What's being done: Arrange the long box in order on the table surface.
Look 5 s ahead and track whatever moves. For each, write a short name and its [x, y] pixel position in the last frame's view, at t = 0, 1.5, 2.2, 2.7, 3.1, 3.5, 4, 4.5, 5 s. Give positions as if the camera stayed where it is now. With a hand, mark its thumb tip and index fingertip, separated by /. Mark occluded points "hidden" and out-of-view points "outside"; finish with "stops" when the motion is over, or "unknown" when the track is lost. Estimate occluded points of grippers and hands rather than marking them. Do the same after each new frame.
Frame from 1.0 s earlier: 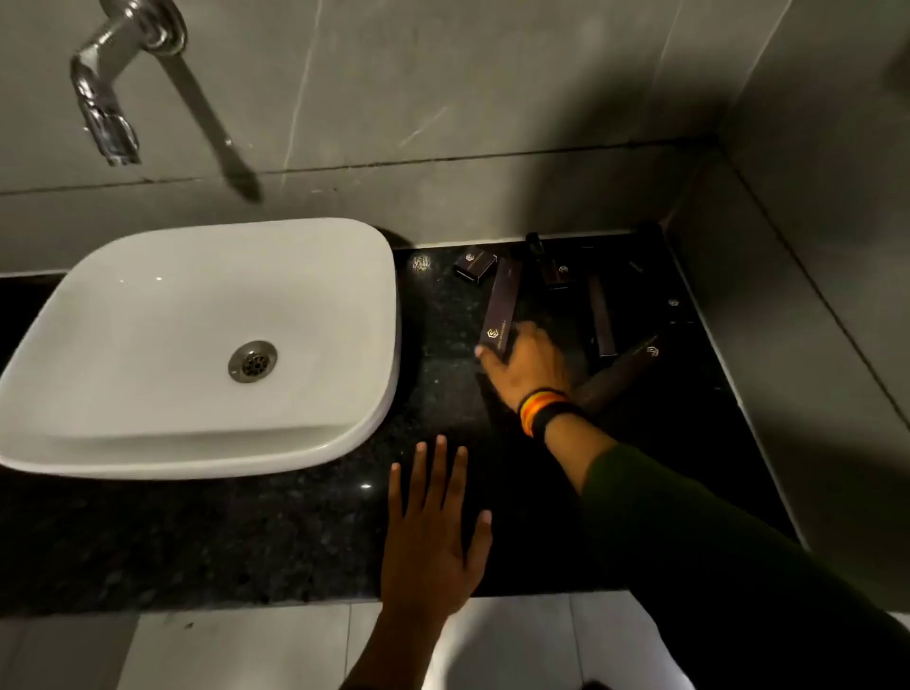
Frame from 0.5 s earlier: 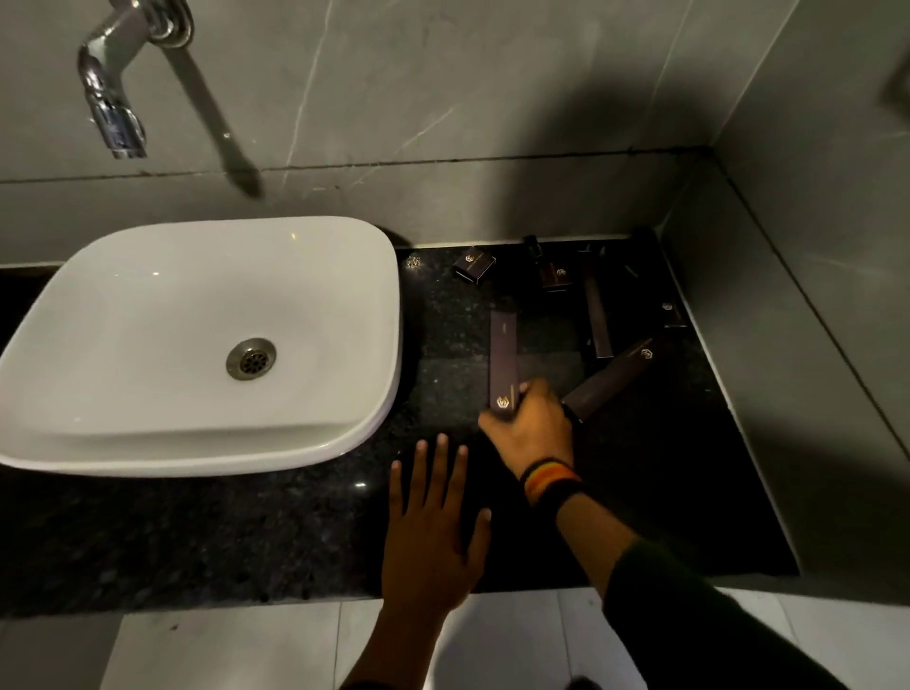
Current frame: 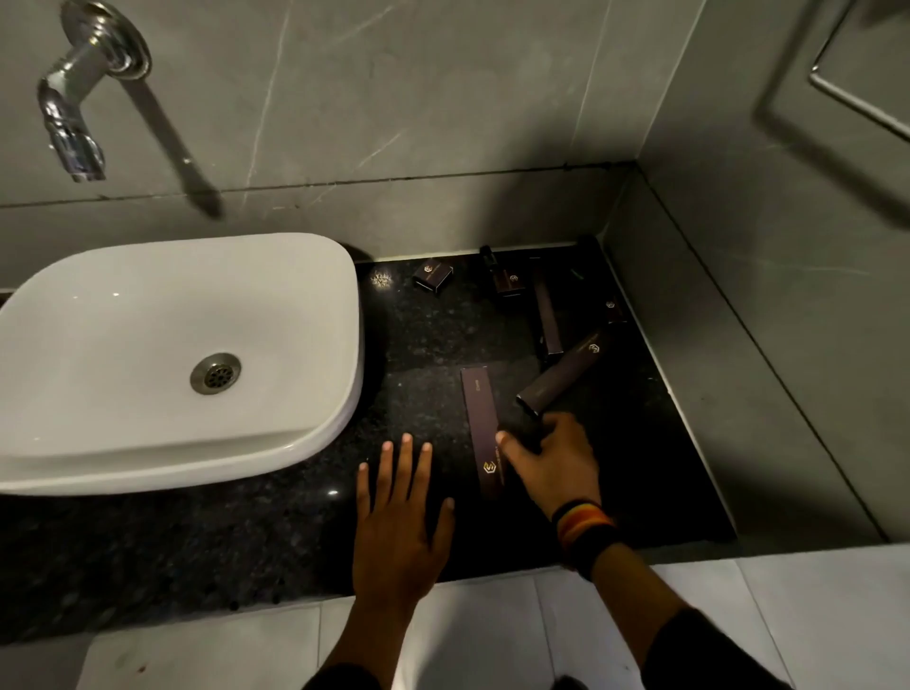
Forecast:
long brown box: [563, 374] [531, 431] stops
slim long brown box: [547, 313] [547, 313] [545, 308] [548, 309] [572, 400] [569, 411] [574, 417] stops
slim long dark brown box: [601, 280] [601, 280] [601, 280] [601, 280] [601, 280] [601, 280] [605, 278] [618, 376] [607, 411]
right hand: [498, 436]/[537, 424] [512, 412]/[531, 411] [544, 335]/[561, 328] [554, 355]/[569, 337] [569, 457]/[589, 433] [569, 467]/[597, 441] [602, 323]/[622, 302] [617, 427]/[657, 391] [616, 477]/[657, 441]

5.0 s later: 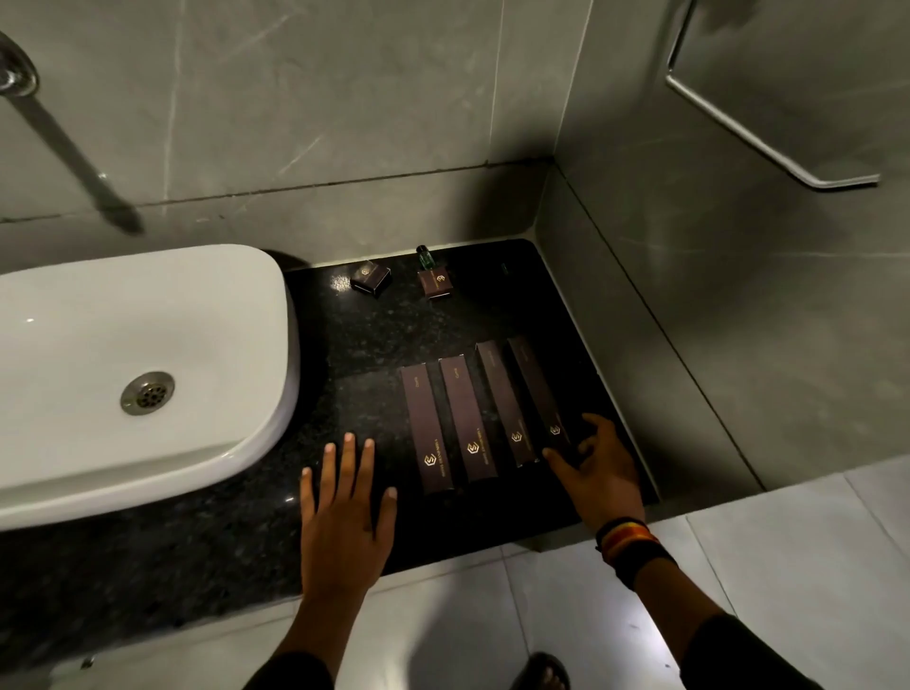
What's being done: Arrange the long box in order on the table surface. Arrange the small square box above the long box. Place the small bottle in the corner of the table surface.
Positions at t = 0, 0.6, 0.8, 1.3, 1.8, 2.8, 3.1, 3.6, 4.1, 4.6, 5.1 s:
small square brown box: [435, 282] [435, 282] [431, 279] [401, 325] [402, 344] stops
small square brown box: [371, 277] [371, 277] [371, 277] [371, 277] [371, 277] [444, 329] stops
small green bottle: [425, 258] [425, 258] [425, 258] [425, 258] [425, 258] [425, 258] [425, 258] [418, 257] [483, 315] [478, 332] [478, 332]
left hand: [386, 491]/[364, 448] [386, 489]/[369, 446] [389, 499]/[370, 449] [388, 486]/[371, 437] [389, 492]/[373, 443] [385, 490]/[370, 442] [385, 491]/[371, 441] [387, 499]/[369, 444] [385, 487]/[371, 438] [378, 470]/[370, 429] [378, 450]/[372, 406]
right hand: [547, 456]/[584, 418] [454, 319]/[465, 298] [437, 302]/[432, 275] [410, 344]/[404, 312] [410, 358]/[397, 316] [452, 345]/[437, 315] [446, 336]/[437, 306] [417, 251]/[425, 244] [474, 325]/[475, 306] [515, 299]/[517, 273] [507, 287]/[507, 264]

